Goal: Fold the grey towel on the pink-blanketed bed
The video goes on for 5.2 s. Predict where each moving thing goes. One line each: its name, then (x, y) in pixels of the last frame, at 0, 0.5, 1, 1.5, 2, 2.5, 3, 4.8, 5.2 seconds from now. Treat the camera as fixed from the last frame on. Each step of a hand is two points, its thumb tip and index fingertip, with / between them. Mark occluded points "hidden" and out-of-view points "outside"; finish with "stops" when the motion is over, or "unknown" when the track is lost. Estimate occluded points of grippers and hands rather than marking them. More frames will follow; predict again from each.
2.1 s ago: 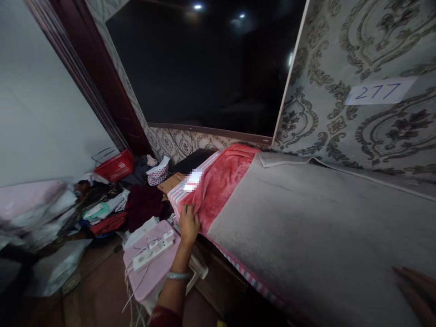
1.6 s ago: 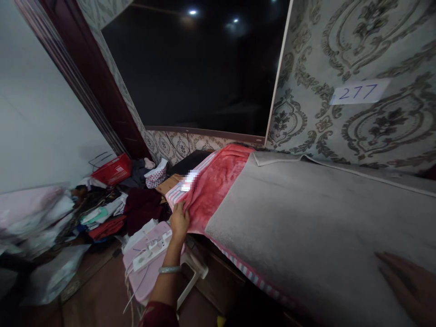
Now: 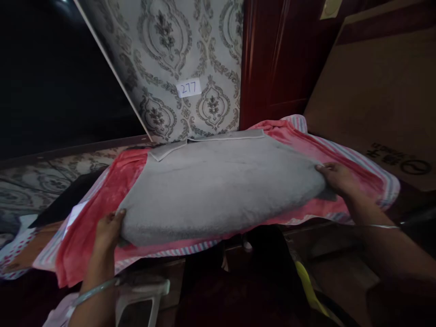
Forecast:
grey towel: (221, 186) (224, 199) (218, 194) (216, 184) (213, 183) (213, 183) (215, 185) (225, 184) (224, 183)
left hand: (125, 211)/(123, 215) (111, 240)/(110, 248) (180, 182)/(181, 175) (176, 152)/(173, 150) (187, 154)/(186, 148) (165, 150)/(159, 150) (167, 152)/(159, 151) (138, 189)/(134, 186) (136, 191)/(132, 188)
right hand: (316, 168)/(317, 172) (334, 192)/(336, 196) (254, 163)/(251, 158) (246, 139)/(249, 135) (227, 148)/(225, 143) (245, 140)/(245, 136) (252, 141)/(255, 139) (287, 155)/(286, 150) (286, 156)/(286, 155)

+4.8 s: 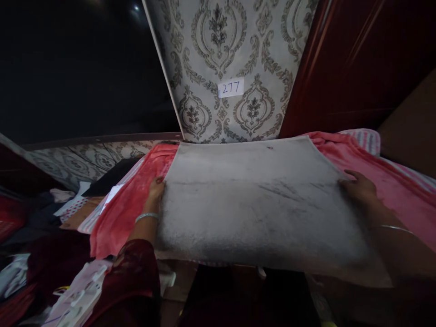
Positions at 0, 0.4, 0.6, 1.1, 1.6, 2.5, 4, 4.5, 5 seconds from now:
grey towel: (251, 195) (250, 194) (243, 191) (247, 193) (247, 193) (247, 193) (247, 193) (248, 179) (255, 175)
left hand: (165, 181)/(162, 177) (162, 184)/(160, 180) (193, 182)/(190, 173) (189, 195)/(186, 183) (209, 213)/(208, 200) (159, 223)/(156, 216) (173, 212)/(172, 200) (172, 217)/(173, 202) (175, 217)/(173, 202)
right hand: (345, 179)/(343, 173) (343, 181)/(342, 179) (278, 185)/(278, 175) (320, 203)/(320, 193) (290, 217)/(287, 203) (338, 220)/(336, 199) (189, 172)/(184, 167) (186, 159)/(185, 156) (179, 163)/(178, 157)

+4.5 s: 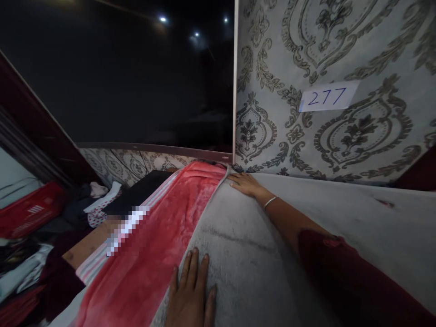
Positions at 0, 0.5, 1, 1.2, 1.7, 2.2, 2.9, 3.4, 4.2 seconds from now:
grey towel: (324, 236) (330, 227) (349, 252) stops
left hand: (204, 287)/(208, 258) (208, 288)/(209, 259) (212, 287)/(209, 257) (213, 285)/(204, 254) (202, 289)/(206, 265) (205, 312)/(203, 277) (274, 273)/(269, 242) (333, 261)/(325, 237) (331, 261)/(328, 240)
right hand: (230, 184)/(226, 178) (219, 188)/(217, 178) (216, 194)/(215, 185) (207, 263)/(194, 243) (223, 297)/(213, 260) (272, 271)/(268, 243) outside (392, 316)/(362, 269) (386, 288)/(356, 248)

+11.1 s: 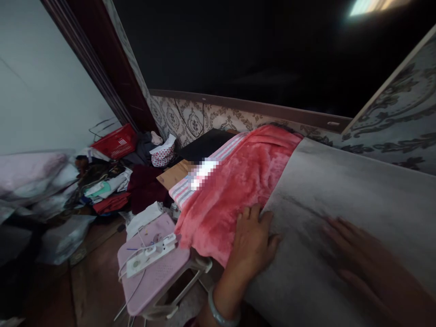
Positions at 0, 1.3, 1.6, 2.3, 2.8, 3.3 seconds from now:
left hand: (279, 235)/(275, 214) (285, 252)/(297, 236) (277, 238)/(285, 225) (270, 232)/(277, 216) (268, 228)/(272, 213) (267, 220)/(270, 207)
right hand: (323, 256)/(312, 224) (289, 153)/(298, 149) (287, 150)/(294, 146) (314, 171)/(305, 160) (321, 157)/(316, 147) outside

